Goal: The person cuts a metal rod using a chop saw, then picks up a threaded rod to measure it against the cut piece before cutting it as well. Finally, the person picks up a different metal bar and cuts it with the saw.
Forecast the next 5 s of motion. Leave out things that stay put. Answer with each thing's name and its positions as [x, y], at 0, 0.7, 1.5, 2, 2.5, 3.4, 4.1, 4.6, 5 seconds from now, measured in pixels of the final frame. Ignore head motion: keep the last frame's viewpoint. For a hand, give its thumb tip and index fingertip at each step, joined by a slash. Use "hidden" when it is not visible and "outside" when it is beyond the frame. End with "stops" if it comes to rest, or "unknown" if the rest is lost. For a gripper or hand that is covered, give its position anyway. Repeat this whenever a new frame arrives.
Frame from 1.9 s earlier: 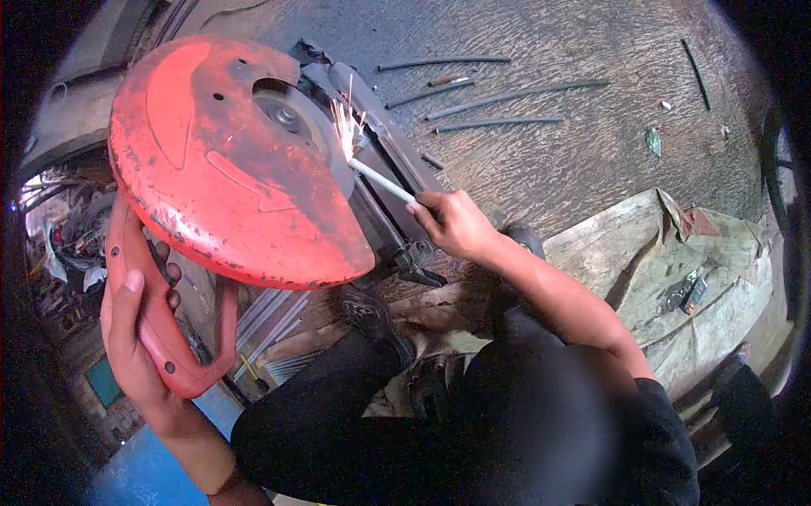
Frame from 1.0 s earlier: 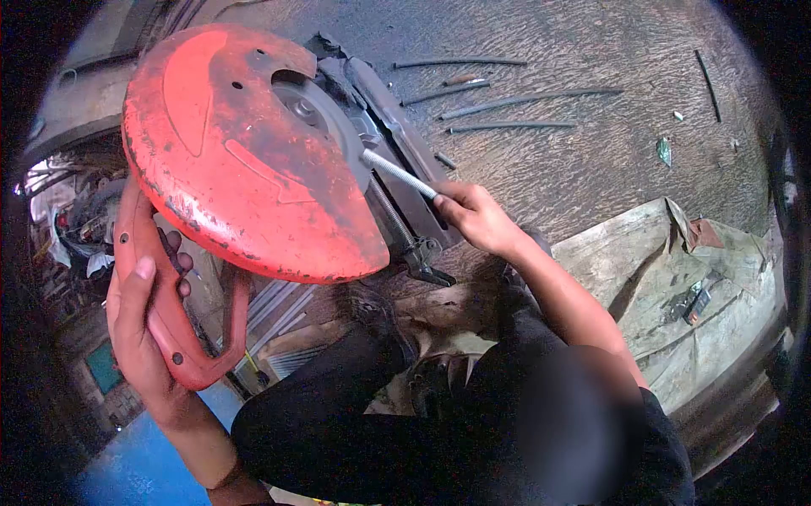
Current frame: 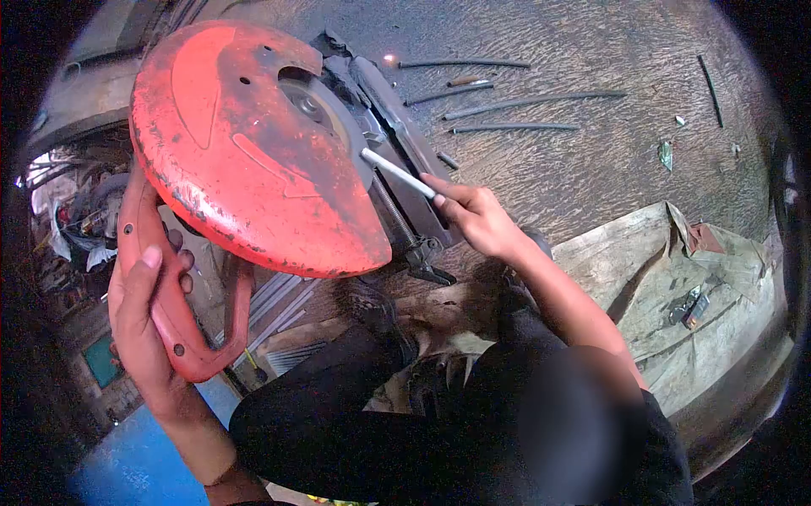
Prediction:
red chop saw: [247, 162] [247, 162] [247, 162] [246, 161] [247, 162] [248, 162] [249, 161] [231, 184] [181, 202]
silver threaded rod: [456, 210] [449, 217] [461, 199] [480, 123] [481, 112] [470, 88] [476, 86] [493, 139] [482, 449]
left hand: [144, 247]/[157, 224] [141, 247]/[159, 226] [142, 244]/[153, 221] [144, 245]/[157, 220] [141, 244]/[155, 223] [144, 244]/[156, 223] [146, 247]/[157, 222] [142, 268]/[158, 222] [178, 496]/[143, 458]
right hand: [438, 205]/[427, 172] [428, 208]/[422, 189] [450, 205]/[434, 176] [451, 135]/[439, 122] [449, 129]/[435, 116] [444, 107]/[426, 102] [447, 113]/[425, 104] [468, 164]/[455, 158] [419, 461]/[426, 391]

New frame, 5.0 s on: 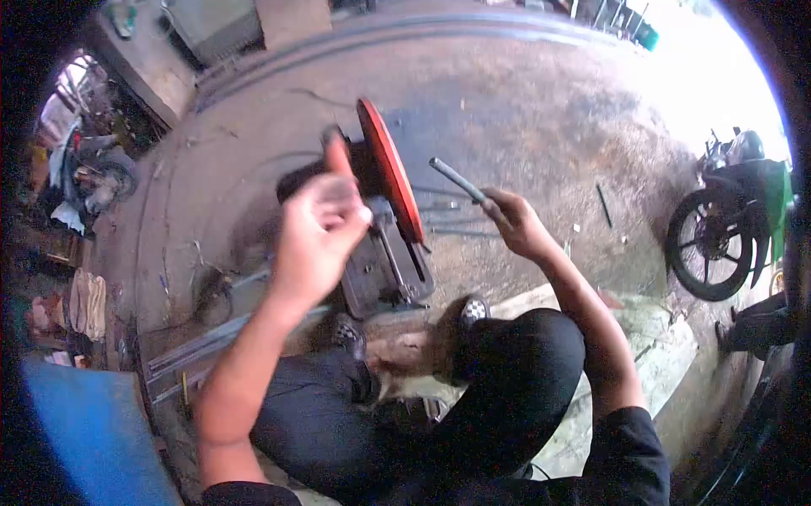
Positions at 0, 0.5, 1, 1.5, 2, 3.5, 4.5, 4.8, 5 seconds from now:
red chop saw: [365, 175] [365, 175] [365, 175] [365, 175] [385, 169] [363, 178] stops
silver threaded rod: [497, 213] [325, 238] [292, 242] [494, 197] [449, 253] [505, 220] [426, 136] [416, 151] [409, 150]
small steel nut: hidden hidden hidden hidden hidden [371, 265] [303, 242] [257, 227] [212, 211]
left hand: [365, 209]/[356, 184] [296, 224]/[299, 215] [270, 231]/[275, 223] [318, 197]/[312, 192] [362, 161]/[351, 167] [368, 270]/[370, 253] [245, 205]/[235, 216] [198, 214]/[214, 204] [198, 217]/[219, 204]
right hand: [485, 205]/[480, 203] [318, 212]/[318, 246] [293, 216]/[291, 252] [481, 180]/[472, 189] [437, 239]/[435, 249] [519, 192]/[515, 200] [534, 115]/[512, 110] [514, 134]/[502, 130] [517, 127]/[510, 126]

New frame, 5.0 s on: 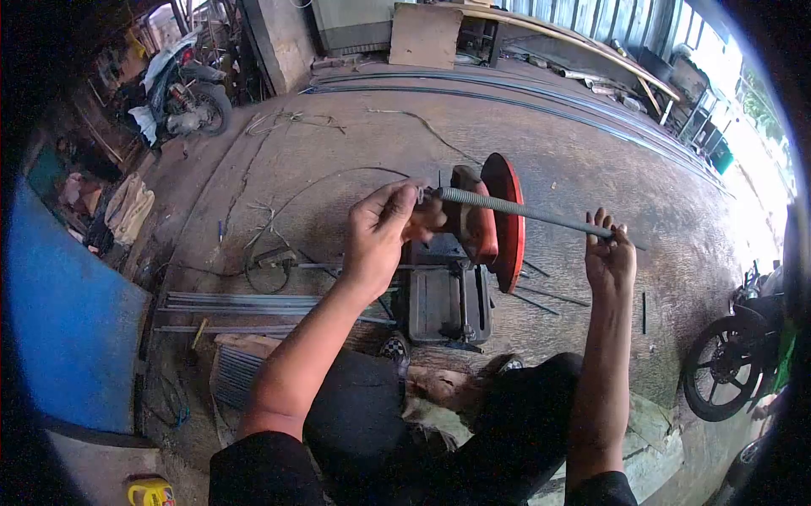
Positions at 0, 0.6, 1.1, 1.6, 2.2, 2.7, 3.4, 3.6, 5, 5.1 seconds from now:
silver threaded rod: [542, 216] [541, 208] [533, 207] [533, 219] [526, 224] [520, 217] [507, 197] [503, 194] [490, 201] [490, 200]
small steel nut: [421, 194] [403, 194] [391, 195] [407, 219] [417, 222] [402, 227] [373, 215] [369, 214] [364, 222] [361, 222]
left hand: [409, 191]/[425, 191] [395, 195]/[406, 184] [390, 201]/[382, 162] [406, 230]/[354, 156] [408, 242]/[374, 169] [397, 240]/[344, 168] [377, 230]/[332, 172] [374, 229]/[333, 173] [368, 237]/[319, 177] [365, 234]/[341, 192]
right hand: [624, 228]/[616, 224] [631, 211]/[628, 200] [609, 213]/[611, 206] [600, 213]/[598, 211] [583, 216]/[579, 211] [581, 204]/[576, 192] [553, 182]/[554, 173] [546, 184]/[550, 169] [537, 183]/[535, 177] [530, 186]/[524, 182]

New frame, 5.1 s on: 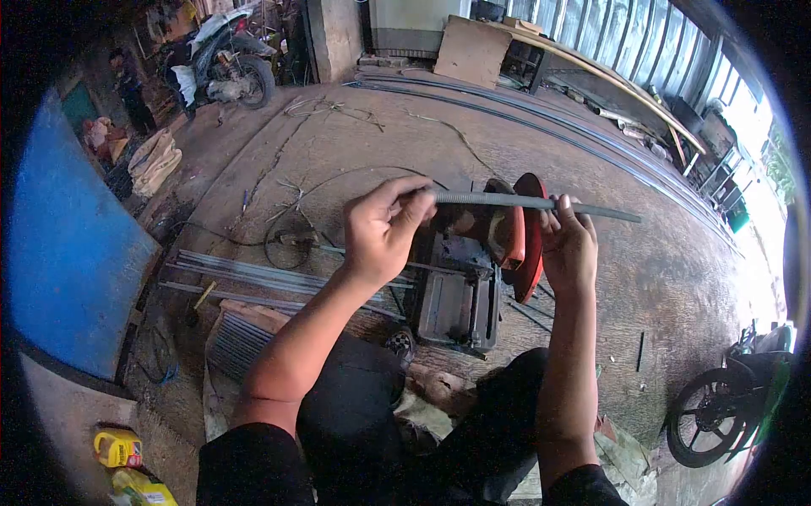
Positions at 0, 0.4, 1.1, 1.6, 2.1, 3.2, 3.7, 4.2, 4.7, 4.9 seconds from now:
silver threaded rod: [537, 202] [537, 202] [546, 201] [545, 202] [547, 206] [553, 213] [570, 221] [563, 224] [469, 243] [467, 244]
small steel nut: [430, 197] [422, 200] [423, 190] [416, 195] [411, 199] hidden hidden [389, 174] [349, 162] [344, 160]
left hand: [431, 208]/[417, 167] [435, 191]/[429, 189] [427, 179]/[430, 189] [407, 173]/[412, 200] [406, 172]/[414, 196] [416, 186]/[413, 204] [417, 195]/[418, 212] [377, 175]/[388, 175] [333, 169]/[340, 158] [334, 171]/[338, 157]
right hand: [568, 199]/[562, 196] [574, 202]/[573, 196] [580, 203]/[582, 196] [575, 205]/[582, 199] [564, 205]/[574, 201] [565, 211]/[578, 207] [563, 222]/[575, 219] [564, 220]/[559, 214] [490, 263]/[494, 251] [484, 268]/[489, 252]

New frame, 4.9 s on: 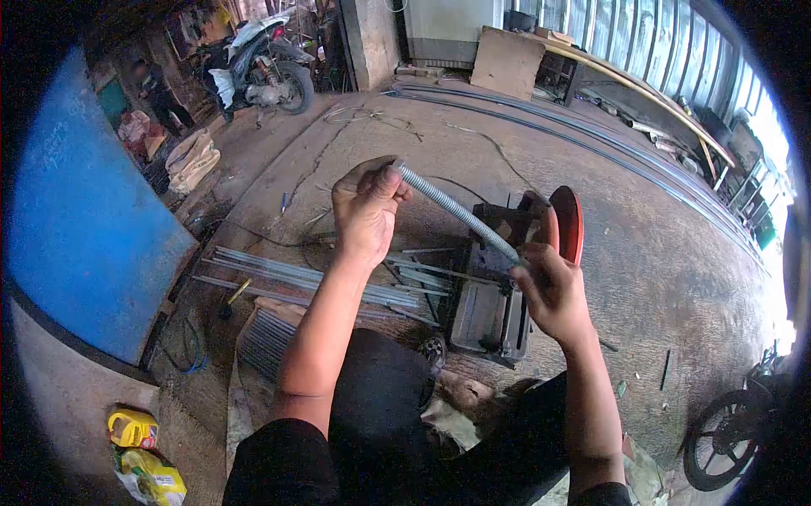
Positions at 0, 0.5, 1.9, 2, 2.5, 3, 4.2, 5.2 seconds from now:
silver threaded rod: [507, 249] [508, 248] [496, 253] [495, 252] [494, 250] [502, 258] [476, 289] [456, 266]
small steel nut: [397, 166] [399, 164] [401, 167] [401, 167] [403, 167] [425, 179] [448, 199] [384, 169]
left hand: [387, 175]/[390, 163] [391, 175]/[397, 159] [383, 172]/[369, 136] [386, 170]/[371, 133] [394, 175]/[370, 127] [413, 189]/[388, 124] [443, 203]/[421, 146] [372, 171]/[361, 149]
right hand: [521, 273]/[526, 259] [525, 268]/[531, 253] [508, 278]/[518, 265] [510, 278]/[519, 266] [509, 274]/[522, 257] [509, 277]/[524, 261] [478, 325]/[466, 312] [469, 284]/[462, 278]

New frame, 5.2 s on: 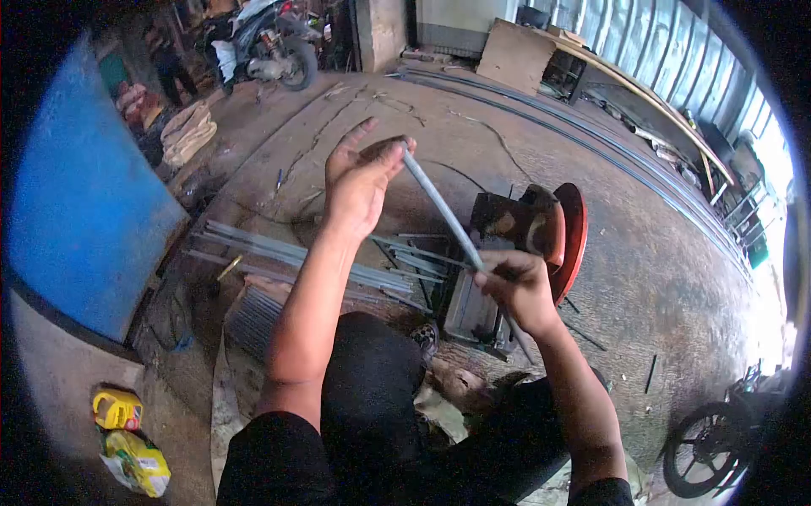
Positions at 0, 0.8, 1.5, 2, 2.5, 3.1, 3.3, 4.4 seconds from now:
silver threaded rod: [471, 253] [302, 276] [292, 315] [276, 348] [274, 345] hidden hidden hidden
left hand: [391, 148]/[379, 124] [254, 269]/[254, 270] [304, 327]/[305, 328] [277, 344]/[277, 355] [283, 347]/[273, 354] [406, 276]/[407, 272] [433, 266]/[430, 268] [403, 246]/[402, 253]
right hand: [482, 273]/[474, 266] [313, 281]/[314, 278] [283, 318]/[286, 308] [301, 340]/[300, 329] [311, 335]/[311, 328] [418, 276]/[418, 274] [500, 300]/[502, 297] [457, 361]/[458, 358]

